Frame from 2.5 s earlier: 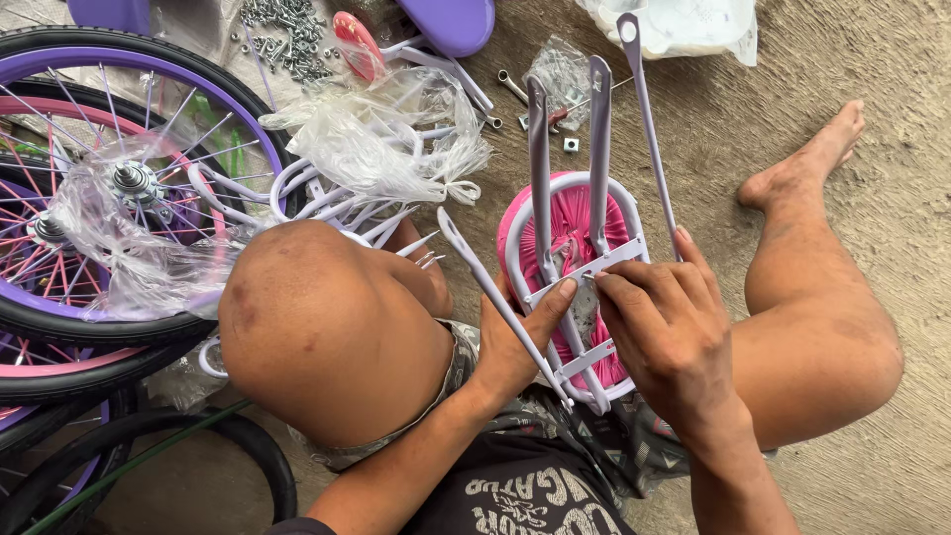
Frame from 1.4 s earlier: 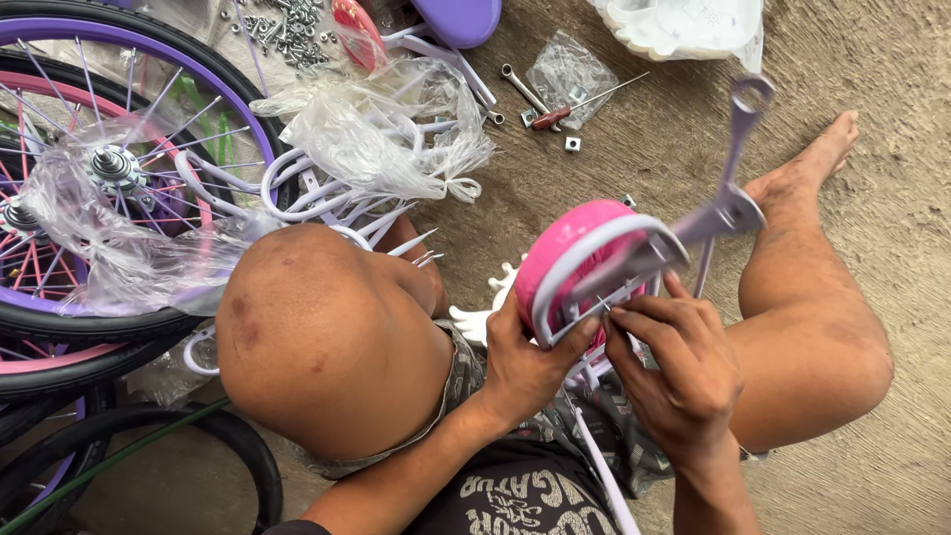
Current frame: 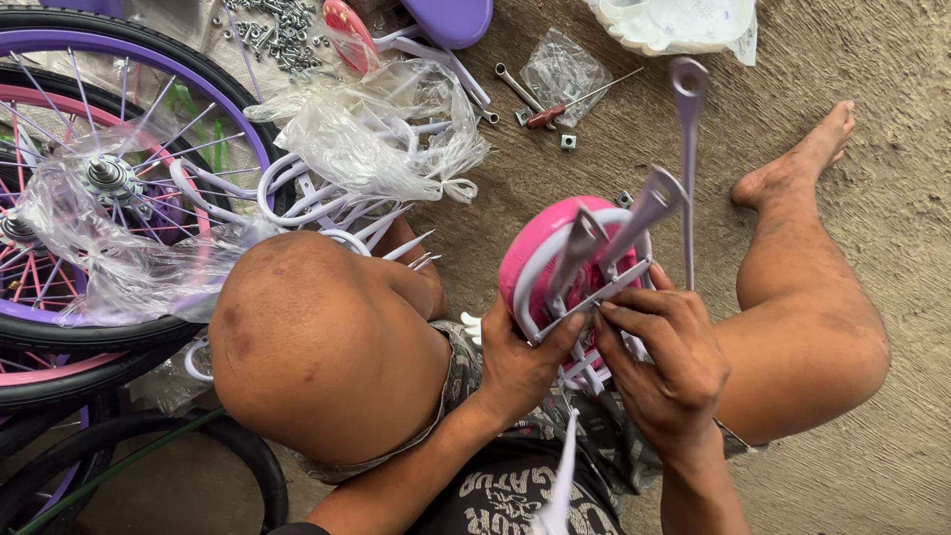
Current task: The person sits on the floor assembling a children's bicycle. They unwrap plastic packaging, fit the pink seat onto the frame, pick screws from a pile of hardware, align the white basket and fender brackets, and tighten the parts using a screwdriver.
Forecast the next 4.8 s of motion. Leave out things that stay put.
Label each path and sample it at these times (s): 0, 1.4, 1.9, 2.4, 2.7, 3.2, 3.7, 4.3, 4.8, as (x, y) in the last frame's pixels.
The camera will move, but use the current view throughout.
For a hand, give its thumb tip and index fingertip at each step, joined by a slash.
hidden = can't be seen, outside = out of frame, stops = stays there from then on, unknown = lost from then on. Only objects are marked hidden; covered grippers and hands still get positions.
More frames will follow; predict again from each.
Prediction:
pink padded seat with lavender rack frame: (576, 279) (550, 273) (472, 259) (324, 291) (249, 287) (363, 252) (507, 219) (571, 240) (553, 241)
green and black handled screwdriver: hidden hidden (629, 266) (629, 266) (629, 266) (648, 276) (735, 294) (747, 385) (712, 353)
left hand: (579, 317)/(559, 287) (537, 277)/(533, 264) (417, 258)/(428, 239) (247, 296)/(299, 246) (160, 303)/(210, 245) (297, 266)/(323, 232) (496, 227)/(481, 207) (567, 244)/(559, 251) (550, 249)/(538, 243)
right hand: (597, 319)/(606, 305) (562, 280)/(570, 266) (650, 238)/(669, 221) (637, 167)/(656, 136) (633, 179)/(645, 157) (621, 317)/(660, 300) (735, 345)/(759, 318) (780, 448)/(803, 396) (746, 409)/(760, 354)

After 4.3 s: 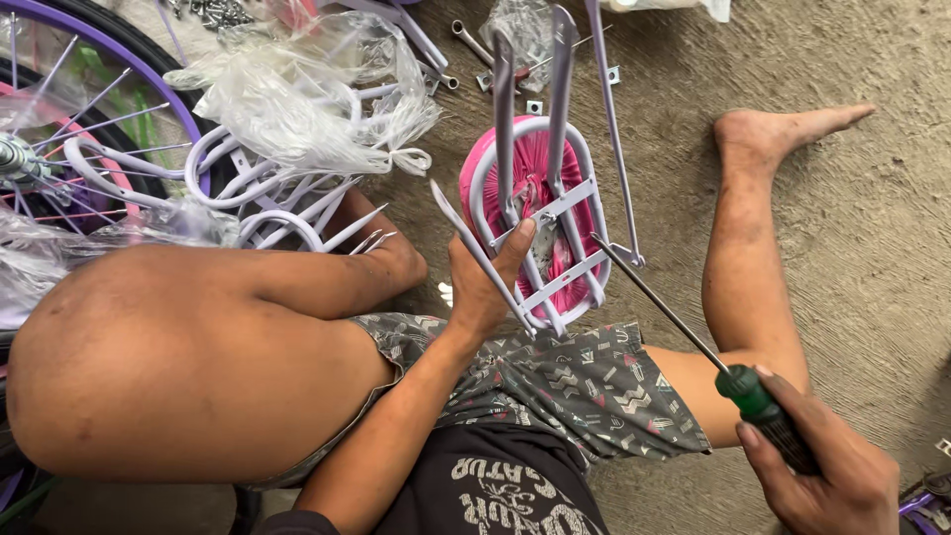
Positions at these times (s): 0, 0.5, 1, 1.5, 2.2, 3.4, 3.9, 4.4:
pink padded seat with lavender rack frame: (535, 220) (515, 221) (524, 224) (539, 230) (545, 236) (545, 242) (554, 250) (552, 251)
green and black handled screwdriver: (716, 364) (681, 335) (676, 336) (692, 357) (697, 365) (664, 370) (673, 380) (682, 381)
left hand: (530, 224)/(524, 231) (512, 231)/(500, 223) (518, 235)/(500, 221) (536, 250)/(513, 229) (548, 260)/(521, 230) (553, 267)/(523, 230) (561, 275)/(529, 246) (560, 275)/(530, 242)
right hand: (746, 428)/(771, 376) (714, 392)/(730, 336) (712, 399)/(726, 343) (725, 422)/(756, 373) (725, 429)/(754, 382) (695, 419)/(702, 386) (705, 431)/(709, 399) (713, 432)/(723, 399)

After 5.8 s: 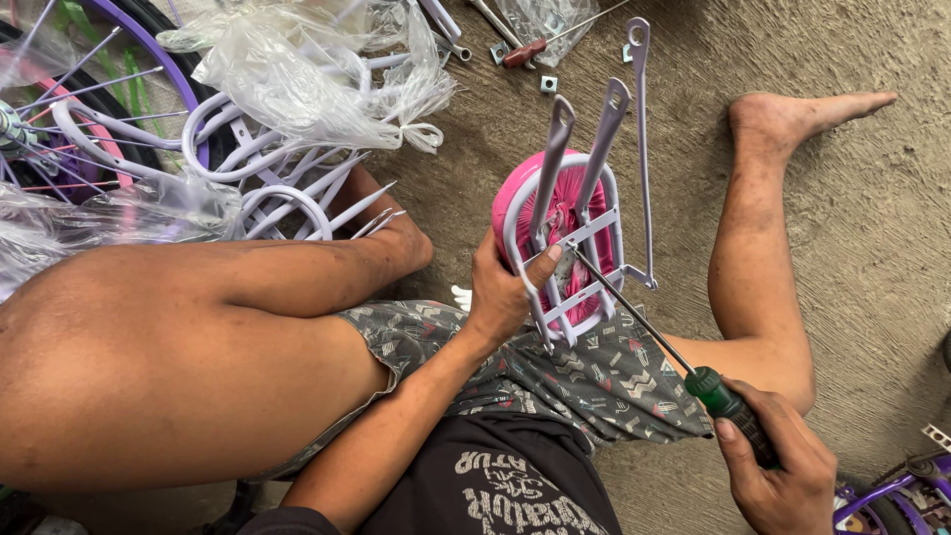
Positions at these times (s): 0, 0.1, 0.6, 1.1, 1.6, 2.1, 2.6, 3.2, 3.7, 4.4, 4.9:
pink padded seat with lavender rack frame: (559, 241) (560, 238) (558, 240) (558, 241) (559, 242) (564, 241) (570, 241) (571, 241) (554, 263) (554, 271) (556, 271)
green and black handled screwdriver: (685, 366) (688, 366) (700, 364) (696, 359) (693, 358) (701, 365) (718, 374) (725, 378) (723, 388) (719, 399) (719, 402)
left hand: (559, 251)/(540, 233) (559, 252)/(538, 233) (554, 249)/(539, 238) (555, 249)/(539, 225) (556, 250)/(541, 233) (567, 255)/(541, 225) (578, 264)/(547, 229) (580, 268)/(550, 230) (562, 294)/(530, 259) (562, 302)/(526, 261) (563, 304)/(530, 262)
right hand: (721, 414)/(732, 382) (725, 416)/(736, 384) (738, 414)/(751, 382) (733, 408)/(747, 376) (732, 410)/(744, 376) (739, 417)/(756, 383) (761, 430)/(780, 388) (768, 443)/(800, 398) (770, 457)/(798, 407) (768, 472)/(795, 425) (765, 472)/(792, 426)

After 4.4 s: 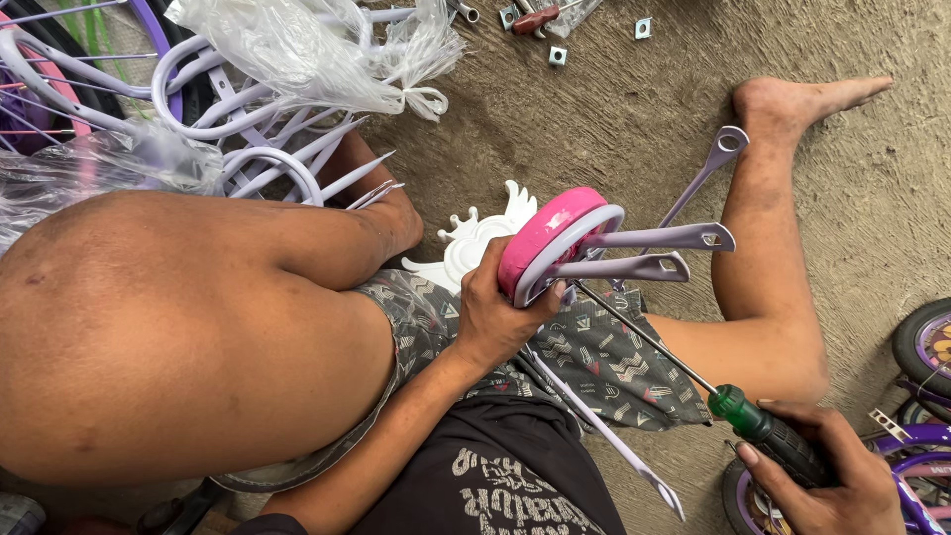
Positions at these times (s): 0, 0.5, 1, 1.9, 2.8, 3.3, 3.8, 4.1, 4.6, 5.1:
pink padded seat with lavender rack frame: (559, 253) (561, 253) (556, 251) (545, 255) (553, 255) (551, 256) (528, 260) (514, 269) (520, 281) (519, 280)
green and black handled screwdriver: (706, 385) (706, 388) (701, 382) (700, 376) (692, 397) (692, 396) (676, 380) (671, 391) (683, 389) (676, 399)
left hand: (566, 286)/(530, 242) (567, 287)/(534, 243) (563, 283)/(530, 243) (557, 288)/(526, 250) (557, 288)/(530, 252) (556, 290)/(528, 249) (538, 297)/(509, 269) (532, 309)/(504, 284) stops
right hand: (749, 455)/(777, 412) (747, 456)/(775, 413) (734, 447)/(757, 400) (736, 436)/(756, 394) (727, 456)/(744, 418) (749, 429)/(724, 416) (711, 441)/(705, 402) (724, 426)/(704, 393) (729, 449)/(728, 398) (728, 466)/(748, 428)

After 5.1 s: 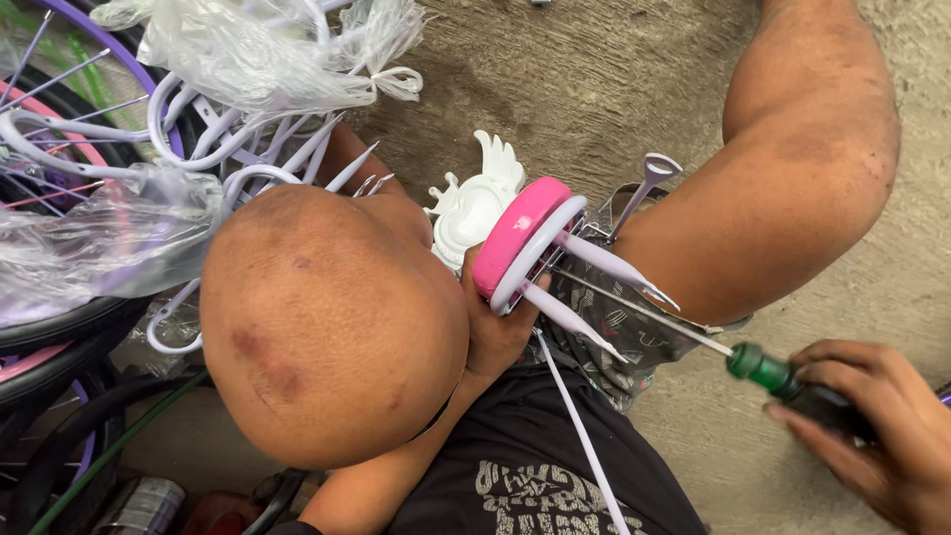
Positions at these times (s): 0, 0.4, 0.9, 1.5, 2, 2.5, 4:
pink padded seat with lavender rack frame: (529, 247) (522, 248) (528, 248) (518, 240) (512, 241) (510, 240) (499, 239)
green and black handled screwdriver: (724, 349) (712, 356) (710, 358) (698, 366) (691, 355) (692, 342) (657, 351)
left hand: (548, 281)/(511, 246) (542, 284)/(507, 255) (545, 282)/(508, 249) (540, 277)/(501, 242) (535, 272)/(506, 244) (530, 273)/(501, 245) (522, 272)/(497, 250)
right hand: (790, 417)/(811, 374) (809, 378)/(782, 365) (756, 418)/(762, 360) (760, 443)/(780, 379) (770, 389)/(757, 360) (765, 405)/(752, 351) (735, 369)/(712, 370)

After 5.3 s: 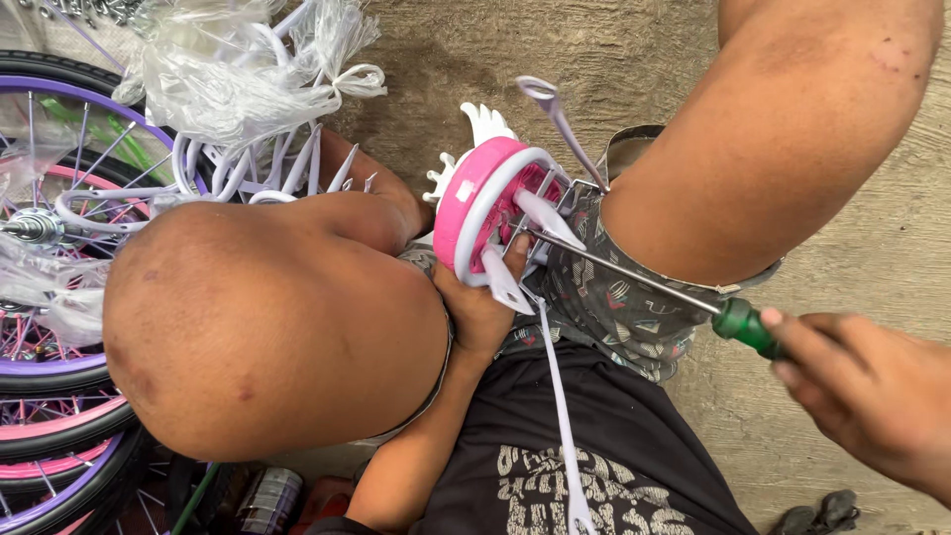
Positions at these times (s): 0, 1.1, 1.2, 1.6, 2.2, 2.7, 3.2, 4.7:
green and black handled screwdriver: (710, 308) (689, 313) (695, 305) (689, 295) (706, 295) stops
left hand: (524, 242)/(498, 225) (508, 245)/(480, 231) (511, 244)/(483, 235) (502, 255)/(481, 241) (512, 253)/(466, 235) (517, 246)/(483, 228) stops
right hand: (779, 376)/(775, 317) (759, 373)/(769, 310) (759, 377)/(753, 313) (774, 304)/(747, 291) (803, 327)/(789, 319) (770, 364)/(760, 322) (789, 346)/(805, 283) (786, 331)/(793, 281)

